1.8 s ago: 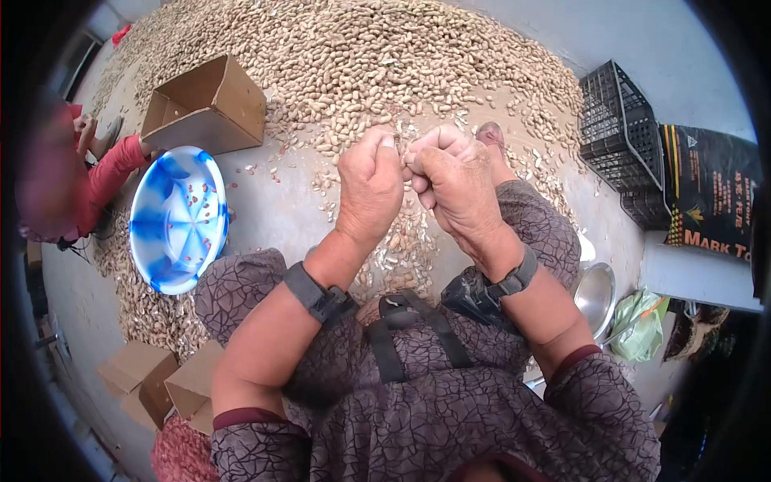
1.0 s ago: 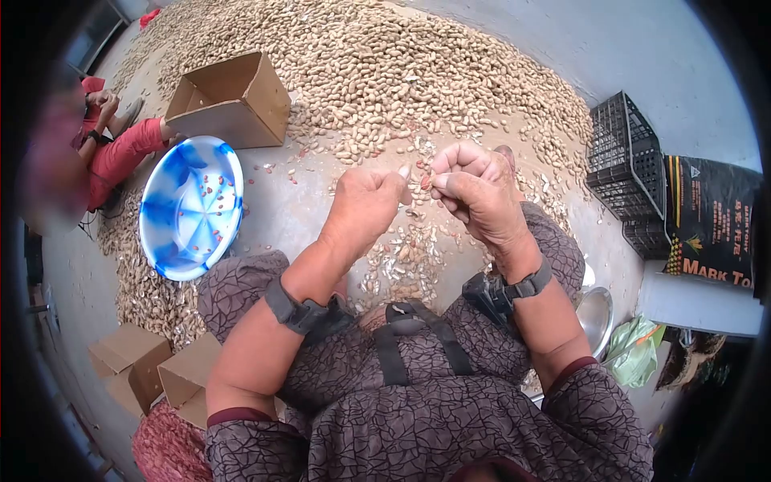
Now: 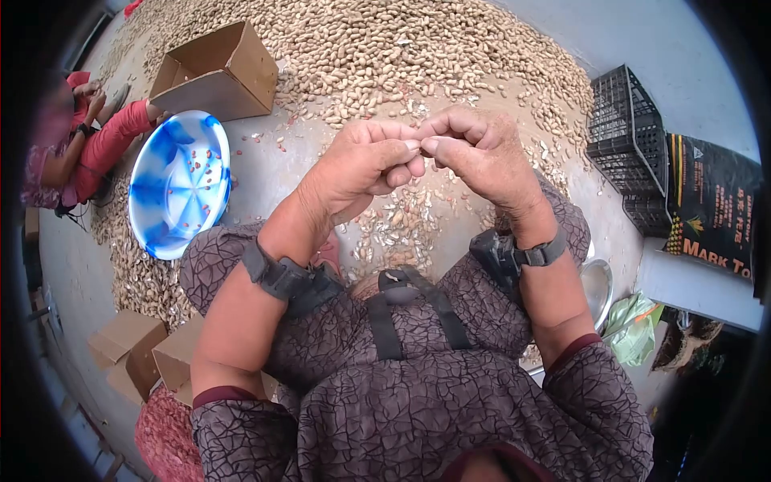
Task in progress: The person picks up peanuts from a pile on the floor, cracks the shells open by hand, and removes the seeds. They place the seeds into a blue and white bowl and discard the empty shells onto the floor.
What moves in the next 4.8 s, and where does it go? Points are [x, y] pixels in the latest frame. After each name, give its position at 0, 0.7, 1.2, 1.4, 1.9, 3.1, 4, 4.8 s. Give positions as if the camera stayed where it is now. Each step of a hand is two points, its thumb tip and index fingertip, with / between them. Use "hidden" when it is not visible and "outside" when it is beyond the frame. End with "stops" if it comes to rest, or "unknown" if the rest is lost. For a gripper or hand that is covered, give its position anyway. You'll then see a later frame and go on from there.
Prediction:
cracked peanut pod: [420, 146] [422, 149] [418, 163] [418, 163] [419, 165] hidden hidden hidden
tan peanut pod: hidden hidden hidden hidden hidden [468, 178] [440, 134] [451, 125]
handful of red peanut seeds: hidden hidden [385, 183] [386, 183] hidden hidden [405, 164] [413, 175]
left hand: [417, 143]/[432, 145] [418, 147]/[431, 156] [419, 164]/[432, 171] [414, 167]/[432, 172] [418, 164]/[437, 165] [447, 158]/[464, 156] [421, 128]/[441, 132] [440, 135]/[466, 117]
right hand: [430, 146]/[422, 141] [436, 153]/[428, 143] [435, 161]/[432, 157] [437, 163]/[432, 157] [440, 168]/[427, 160] [482, 106]/[441, 149] [466, 129]/[453, 125] [456, 123]/[422, 120]

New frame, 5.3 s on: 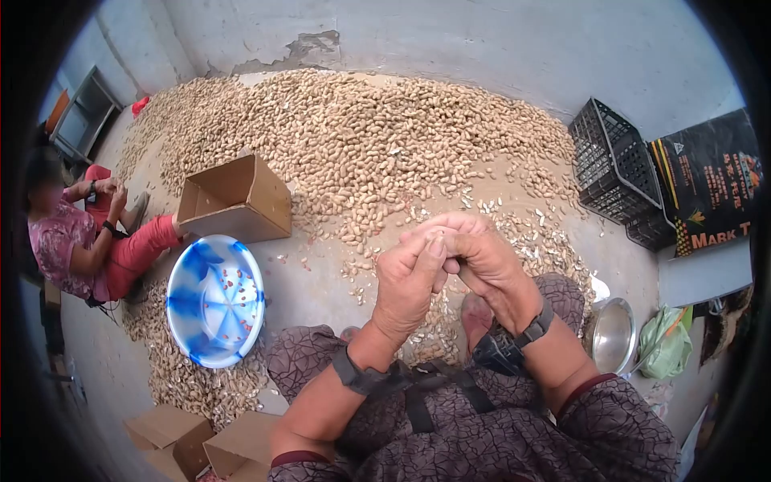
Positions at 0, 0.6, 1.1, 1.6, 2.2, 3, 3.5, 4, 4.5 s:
tan peanut pod: [438, 236] [444, 224] [433, 216] [402, 216] [429, 209] [425, 209] [419, 206] [422, 211] [425, 212]
left hand: [439, 242]/[456, 240] [426, 226]/[455, 220] [414, 209]/[447, 212] [386, 202]/[413, 203] [421, 210]/[437, 202] [404, 197]/[428, 192] [398, 190]/[422, 214] [402, 196]/[423, 221] [408, 201]/[421, 223]
right hand: [435, 239]/[412, 234] [439, 225]/[422, 225] [432, 221]/[417, 228] [431, 206]/[428, 215] [433, 197]/[434, 220] [441, 200]/[430, 214] [433, 210]/[428, 214] [435, 213]/[434, 219] [439, 211]/[439, 219]

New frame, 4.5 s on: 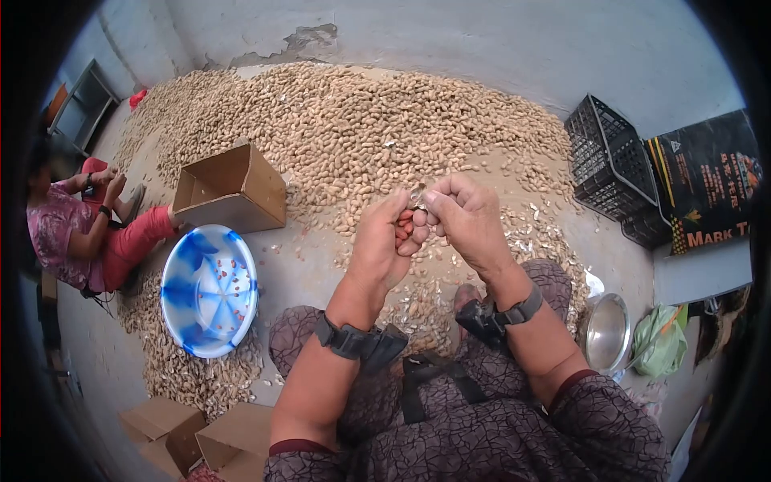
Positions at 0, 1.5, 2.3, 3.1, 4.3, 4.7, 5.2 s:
tan peanut pod: [416, 198] [419, 207] [444, 215] [424, 198] [413, 212] [420, 227] [463, 266]
handful of red peanut seeds: [404, 227] [407, 236] [429, 251] hidden hidden hidden hidden
left hand: [399, 187]/[412, 208] [409, 196]/[430, 201] [420, 196]/[456, 223] [418, 196]/[436, 197] [397, 195]/[413, 216] [409, 204]/[416, 227] [431, 240]/[442, 254]
right hand: [429, 196]/[429, 204] [521, 163]/[540, 152] [440, 221]/[431, 223] [434, 195]/[442, 219] [424, 225]/[427, 228] [435, 228]/[435, 230] [464, 255]/[465, 258]

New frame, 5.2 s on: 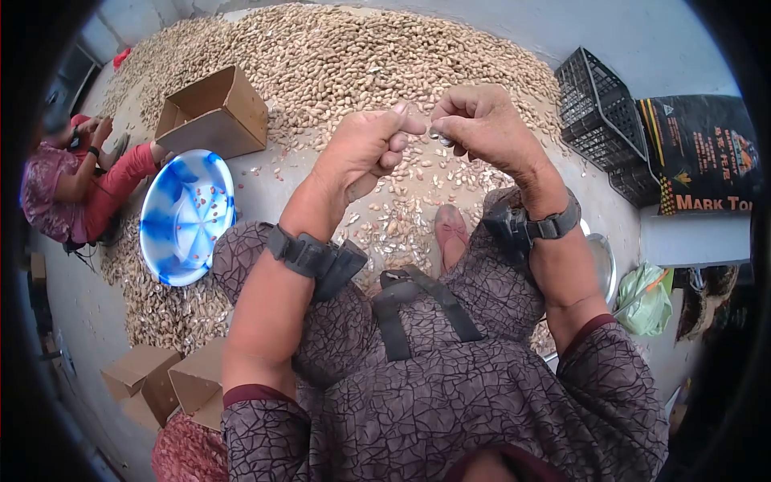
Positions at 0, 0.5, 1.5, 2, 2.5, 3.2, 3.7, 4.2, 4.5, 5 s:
tan peanut pod: hidden hidden hidden hidden [384, 134] [354, 120] [368, 114] [372, 116] [370, 120] [367, 124]
left hand: [405, 110]/[418, 128] [366, 104]/[382, 108] [168, 182]/[181, 182] [200, 152]/[201, 155] [357, 114]/[361, 110] [351, 111]/[359, 112] [365, 120]/[374, 112] [378, 121]/[384, 116] [370, 129]/[377, 117] [368, 128]/[375, 123]
right hand: [439, 122]/[441, 128] [573, 119]/[575, 133] [450, 174]/[451, 170] [431, 169]/[429, 165] [389, 135]/[384, 140] [360, 112]/[361, 104] [363, 111]/[354, 115] [367, 115]/[364, 120] [366, 117]/[360, 121] [361, 127]/[359, 126]

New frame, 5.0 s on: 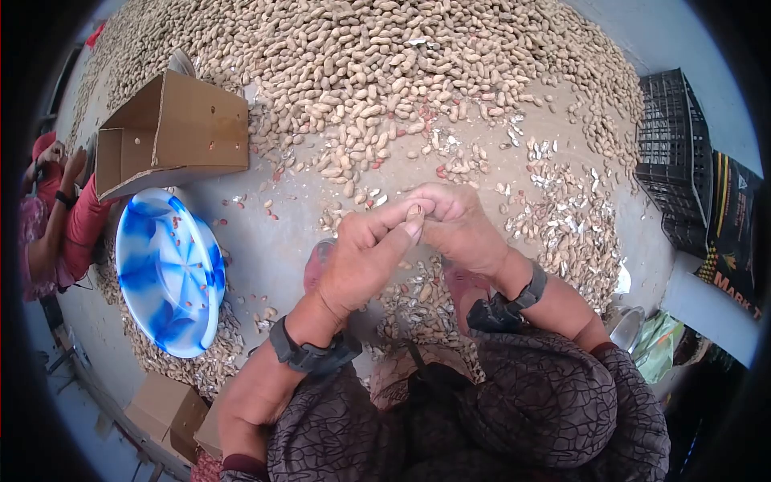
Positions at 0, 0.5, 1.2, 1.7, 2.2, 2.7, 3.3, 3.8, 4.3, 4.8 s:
tan peanut pod: [414, 214] [394, 195] [387, 189] [377, 195] [389, 206] hidden hidden hidden hidden hidden
few red peanut seeds: hidden hidden hidden [376, 199] hidden hidden [370, 234] stops
left hand: [416, 230]/[429, 209] [392, 196]/[405, 181] [378, 182]/[399, 176] [363, 182]/[386, 184] [379, 196]/[392, 213] [375, 206]/[390, 208] [373, 213]/[389, 212] [373, 217]/[389, 217] [371, 203]/[389, 210] [371, 216]/[384, 222]
right hand: [403, 227]/[399, 215] [402, 203]/[392, 203] [395, 180]/[390, 194] [391, 200]/[386, 202] [396, 227]/[406, 217] [504, 161]/[509, 146] [448, 178]/[444, 173] [442, 185]/[440, 182] [409, 193]/[409, 189] [441, 177]/[439, 172]

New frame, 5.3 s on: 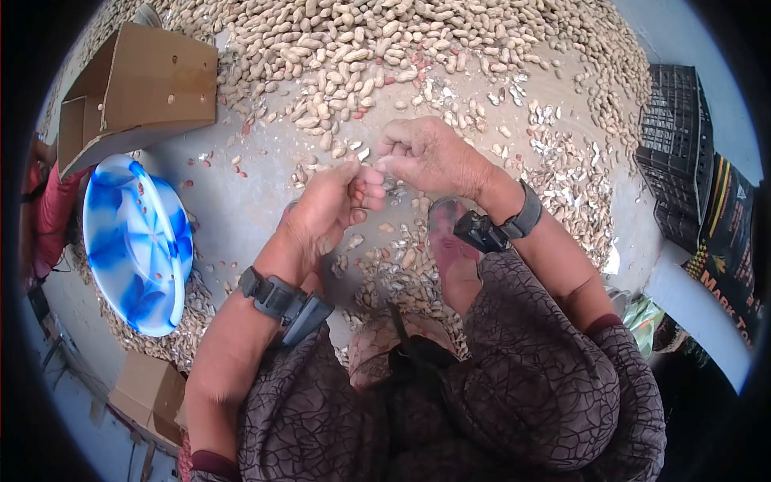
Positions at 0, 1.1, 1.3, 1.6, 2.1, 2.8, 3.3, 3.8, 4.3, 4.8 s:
tan peanut pod: hidden [392, 193] [396, 195] [385, 179] [408, 174] [410, 166] [399, 152] [385, 144] [381, 144] [399, 174]
left hand: [356, 165]/[376, 181] [384, 181]/[397, 188] [386, 191]/[398, 197] [383, 183]/[399, 183] [413, 187]/[429, 165] [412, 190]/[436, 183] [395, 156]/[409, 133] [378, 141]/[402, 125] [367, 143]/[388, 133] [392, 172]/[398, 156]
right hand: [391, 162]/[400, 156] [407, 193]/[411, 203] [398, 180]/[406, 195] [390, 178]/[392, 181] [405, 180]/[374, 178] [405, 172]/[379, 167] [412, 141]/[390, 152] [399, 129]/[390, 145] [398, 140]/[390, 151] [410, 167]/[393, 166]

